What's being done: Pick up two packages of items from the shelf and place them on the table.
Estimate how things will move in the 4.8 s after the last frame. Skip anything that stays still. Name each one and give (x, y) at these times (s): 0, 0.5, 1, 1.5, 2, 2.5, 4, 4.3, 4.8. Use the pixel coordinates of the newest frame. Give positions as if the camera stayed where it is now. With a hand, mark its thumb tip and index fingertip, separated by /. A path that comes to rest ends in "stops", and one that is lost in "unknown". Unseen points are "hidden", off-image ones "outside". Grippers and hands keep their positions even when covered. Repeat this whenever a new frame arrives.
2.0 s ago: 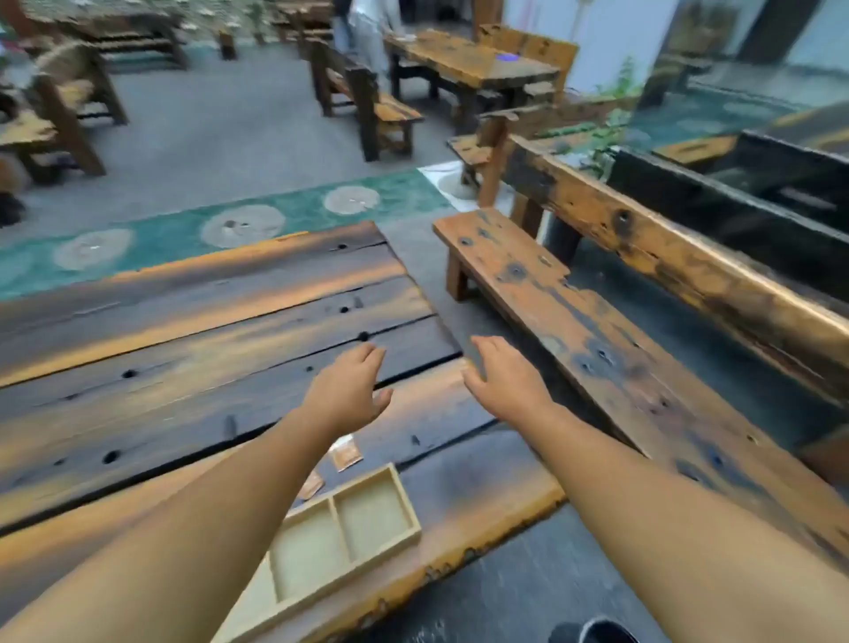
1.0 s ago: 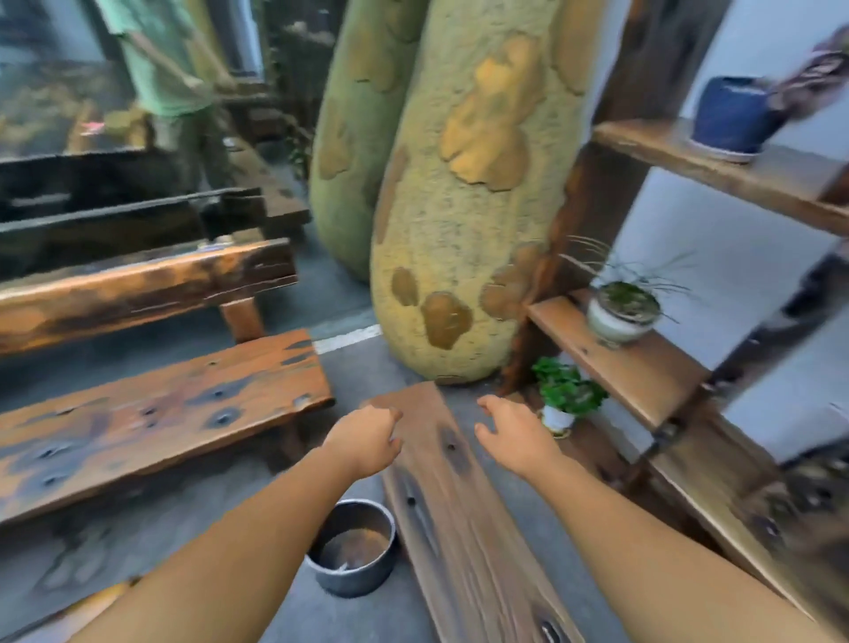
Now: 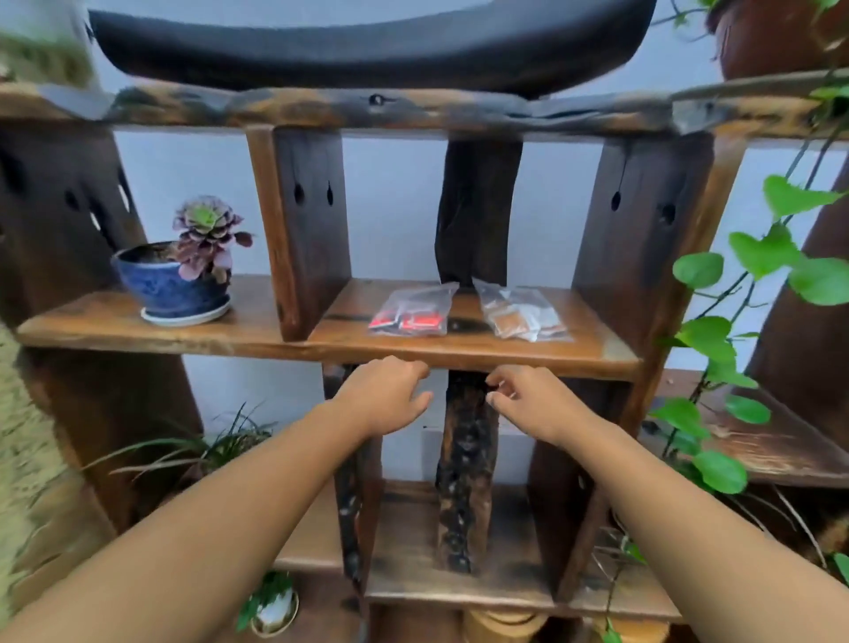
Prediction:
clear zip bag for red packets: (414, 309) (430, 313) (424, 323) (422, 328) (423, 324) (401, 323) hidden hidden hidden
clear zip bag of brown packets: (521, 313) (507, 316) (518, 330) (512, 332) (516, 328) (534, 329) hidden hidden hidden
bunch of red packets: (409, 321) (426, 323) (418, 333) (418, 336) (418, 334) (401, 339) hidden hidden hidden
left hand: (430, 388)/(426, 369) (441, 293)/(434, 277) (454, 293)/(441, 281) (447, 283)/(445, 285) (458, 286)/(441, 281) (447, 256)/(409, 277) unknown
right hand: (488, 392)/(487, 382) (484, 295)/(489, 283) (496, 293)/(506, 285) (483, 287)/(491, 288) (494, 271)/(508, 289) (502, 261)/(528, 278) unknown

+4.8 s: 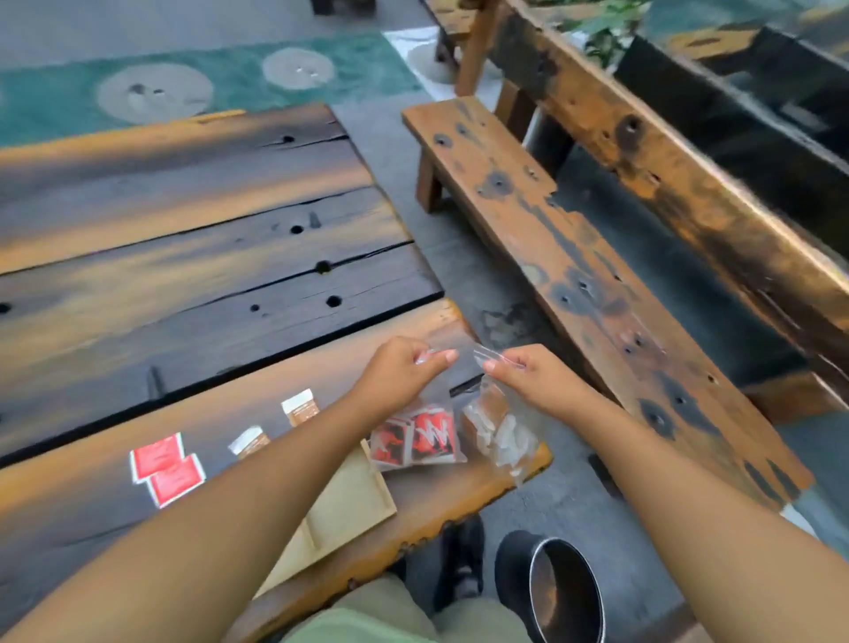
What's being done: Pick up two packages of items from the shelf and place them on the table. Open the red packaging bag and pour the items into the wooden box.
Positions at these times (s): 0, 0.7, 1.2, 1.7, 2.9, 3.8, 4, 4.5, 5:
clear zip bag for red packets: (418, 422) (421, 439) (416, 446) (413, 434) (409, 433) (352, 461) (282, 500) (124, 618) (134, 630)
clear zip bag of brown packets: (501, 422) (483, 406) (479, 408) (476, 404) (480, 389) stops
bunch of red packets: (415, 439) (427, 454) (421, 459) (420, 457) (420, 466) (380, 501) (310, 536) outside outside
left hand: (455, 352)/(416, 373) (418, 371)/(410, 400) (396, 368)/(391, 392) (382, 371)/(373, 377) (398, 453)/(381, 430) (361, 466)/(321, 451) (289, 507)/(255, 486) (121, 615)/(116, 612) (138, 622)/(137, 601)
right hand: (481, 361)/(515, 380) (436, 373)/(453, 369) (426, 367)/(438, 365) (438, 359)/(432, 346) (423, 444)/(430, 438) (367, 464)/(365, 451) (308, 505)/(298, 499) (157, 642)/(157, 630) (126, 530)/(119, 509)

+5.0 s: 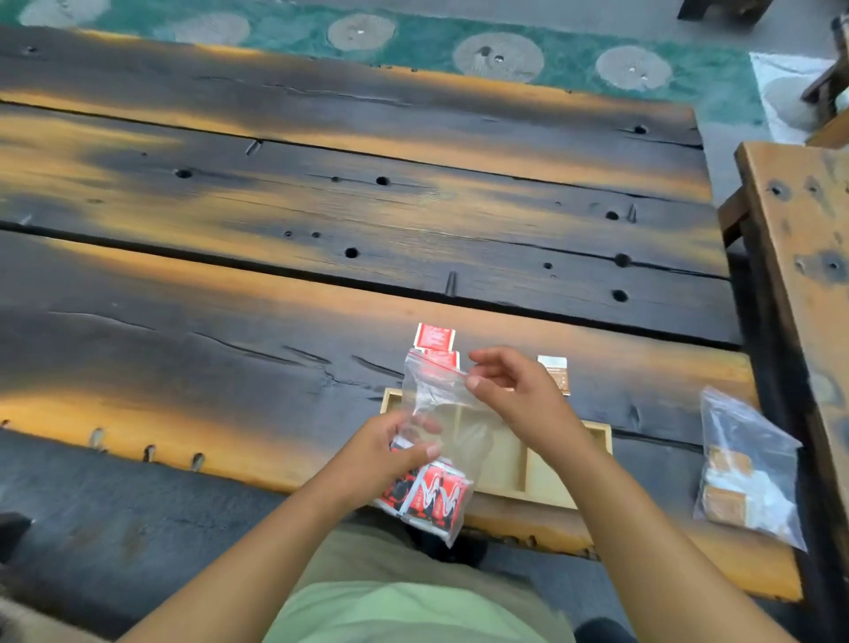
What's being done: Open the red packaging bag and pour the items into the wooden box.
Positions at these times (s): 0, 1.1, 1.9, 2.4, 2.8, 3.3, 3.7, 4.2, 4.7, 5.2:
clear zip bag for red packets: (438, 448) (448, 450) (439, 455) (436, 454) (434, 455) (441, 441) (433, 429) (444, 381) (430, 369) (433, 428)
bunch of red packets: (427, 493) hidden hidden hidden hidden (438, 431) (436, 428) (439, 390) (435, 431) (448, 471)
left hand: (438, 444)/(439, 430) (444, 432)/(443, 436) (452, 422)/(436, 444) (433, 430)/(438, 447) (448, 419)/(437, 458) (405, 432)/(374, 443) (391, 419)/(386, 408) (471, 460)/(466, 324) (448, 356)/(458, 315) (416, 345)/(442, 357)
right hand: (467, 378)/(467, 360) (460, 439)/(456, 456) (438, 445)/(452, 464) (449, 445)/(442, 462) (446, 440)/(442, 462) (516, 418)/(525, 433) (489, 423)/(495, 445) (498, 378)/(486, 399) (491, 372)/(456, 376) (463, 451)/(447, 430)

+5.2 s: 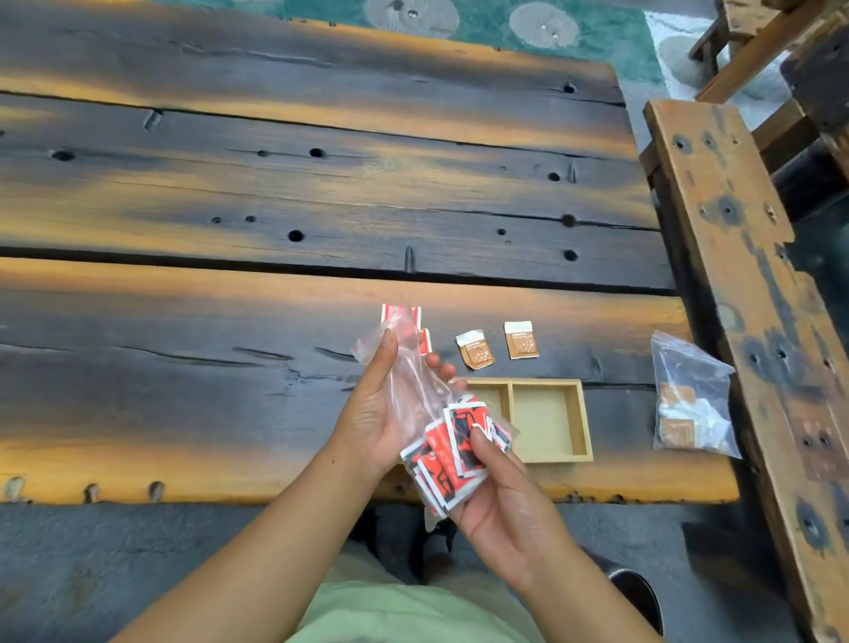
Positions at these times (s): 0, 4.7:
clear zip bag for red packets: (431, 414) (352, 413)
left hand: (401, 331)/(429, 339) (382, 317)/(459, 355)
right hand: (466, 432)/(443, 413) (451, 470)/(421, 456)

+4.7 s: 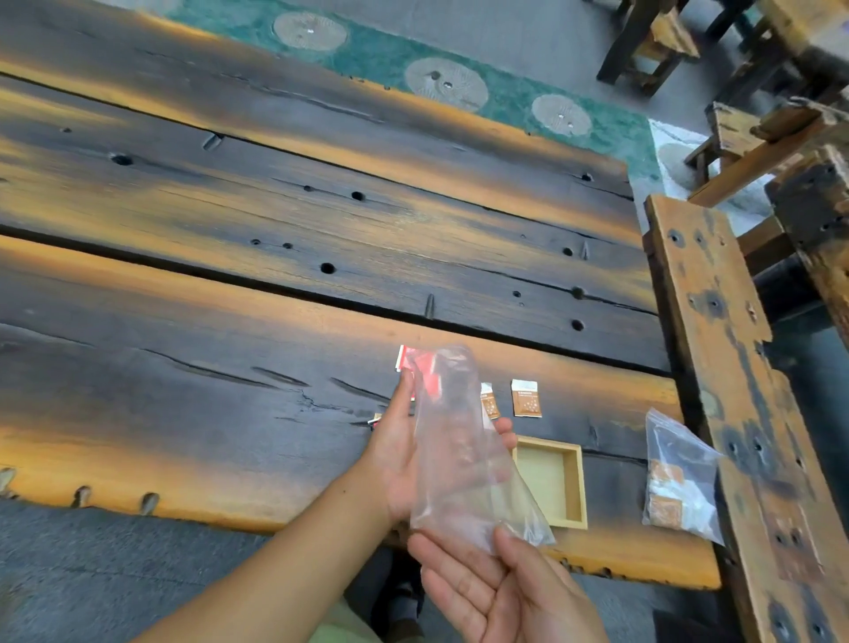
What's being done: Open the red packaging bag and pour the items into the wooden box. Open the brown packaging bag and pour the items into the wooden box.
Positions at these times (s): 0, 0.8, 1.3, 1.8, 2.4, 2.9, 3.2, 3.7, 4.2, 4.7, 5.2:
clear zip bag for red packets: (464, 453) (640, 497) outside (783, 492) (724, 474) (832, 571) stops
clear zip bag of brown packets: (682, 477) (682, 477) (682, 477) (682, 477) (682, 477) (682, 477) (677, 477) (685, 482) (727, 469) (574, 476) (491, 503)
left hand: (426, 363)/(482, 407) (526, 399)/(534, 384) (645, 467)/(642, 465) (607, 436)/(604, 435) (576, 433)/(568, 413) (626, 443)/(618, 424) (672, 485)/(669, 468) (685, 510)/(697, 510) (719, 469)/(695, 461) (605, 503)/(580, 452) (477, 521)/(494, 486)
right hand: (482, 518)/(456, 500) (534, 541)/(539, 511) (674, 501)/(674, 497) (652, 473)/(664, 484) (628, 456)/(639, 461) (686, 469)/(693, 470) (705, 502)/(721, 492) (694, 500)/(706, 499) (755, 496)/(753, 476) (624, 480)/(622, 464) (549, 452)/(544, 463)

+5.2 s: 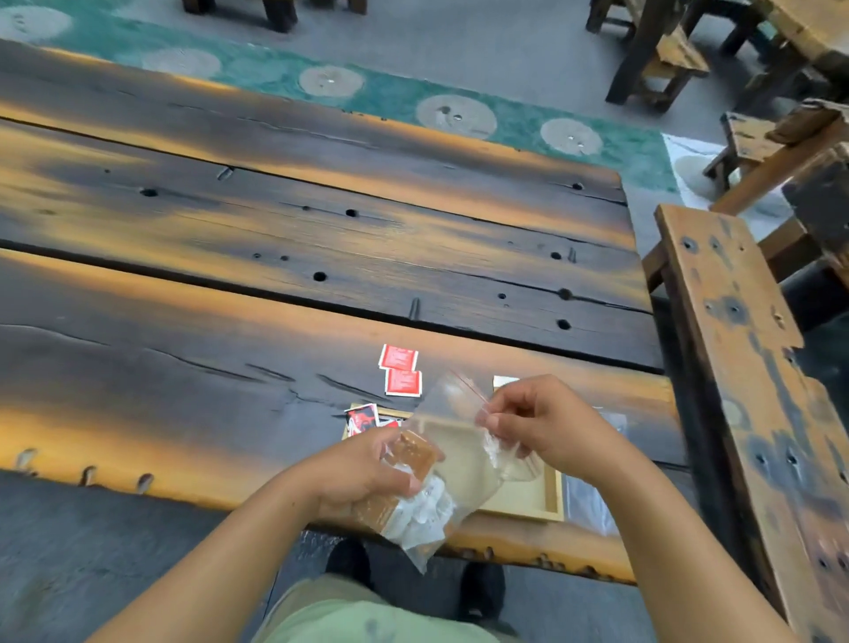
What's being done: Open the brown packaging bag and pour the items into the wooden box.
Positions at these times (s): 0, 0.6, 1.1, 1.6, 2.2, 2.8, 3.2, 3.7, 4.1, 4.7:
clear zip bag of brown packets: (438, 475) (485, 493) (505, 503) (506, 516) (502, 515) (520, 493) (501, 496) (543, 424) (612, 425) (575, 446)
left hand: (419, 488)/(441, 458) (487, 427)/(476, 454) (502, 458)/(501, 478) (503, 473)/(506, 487) (530, 460)/(519, 499) (492, 483)/(472, 504) (461, 463)/(455, 463) (563, 515)/(525, 371) (661, 447)/(613, 304) (592, 363)/(590, 347)
right hand: (488, 421)/(482, 431) (483, 463)/(492, 483) (486, 484)/(512, 506) (513, 490)/(519, 514) (515, 488)/(509, 510) (559, 475)/(565, 496) (568, 469)/(583, 489) (599, 424)/(597, 451) (681, 379)/(686, 401) (643, 375)/(632, 382)

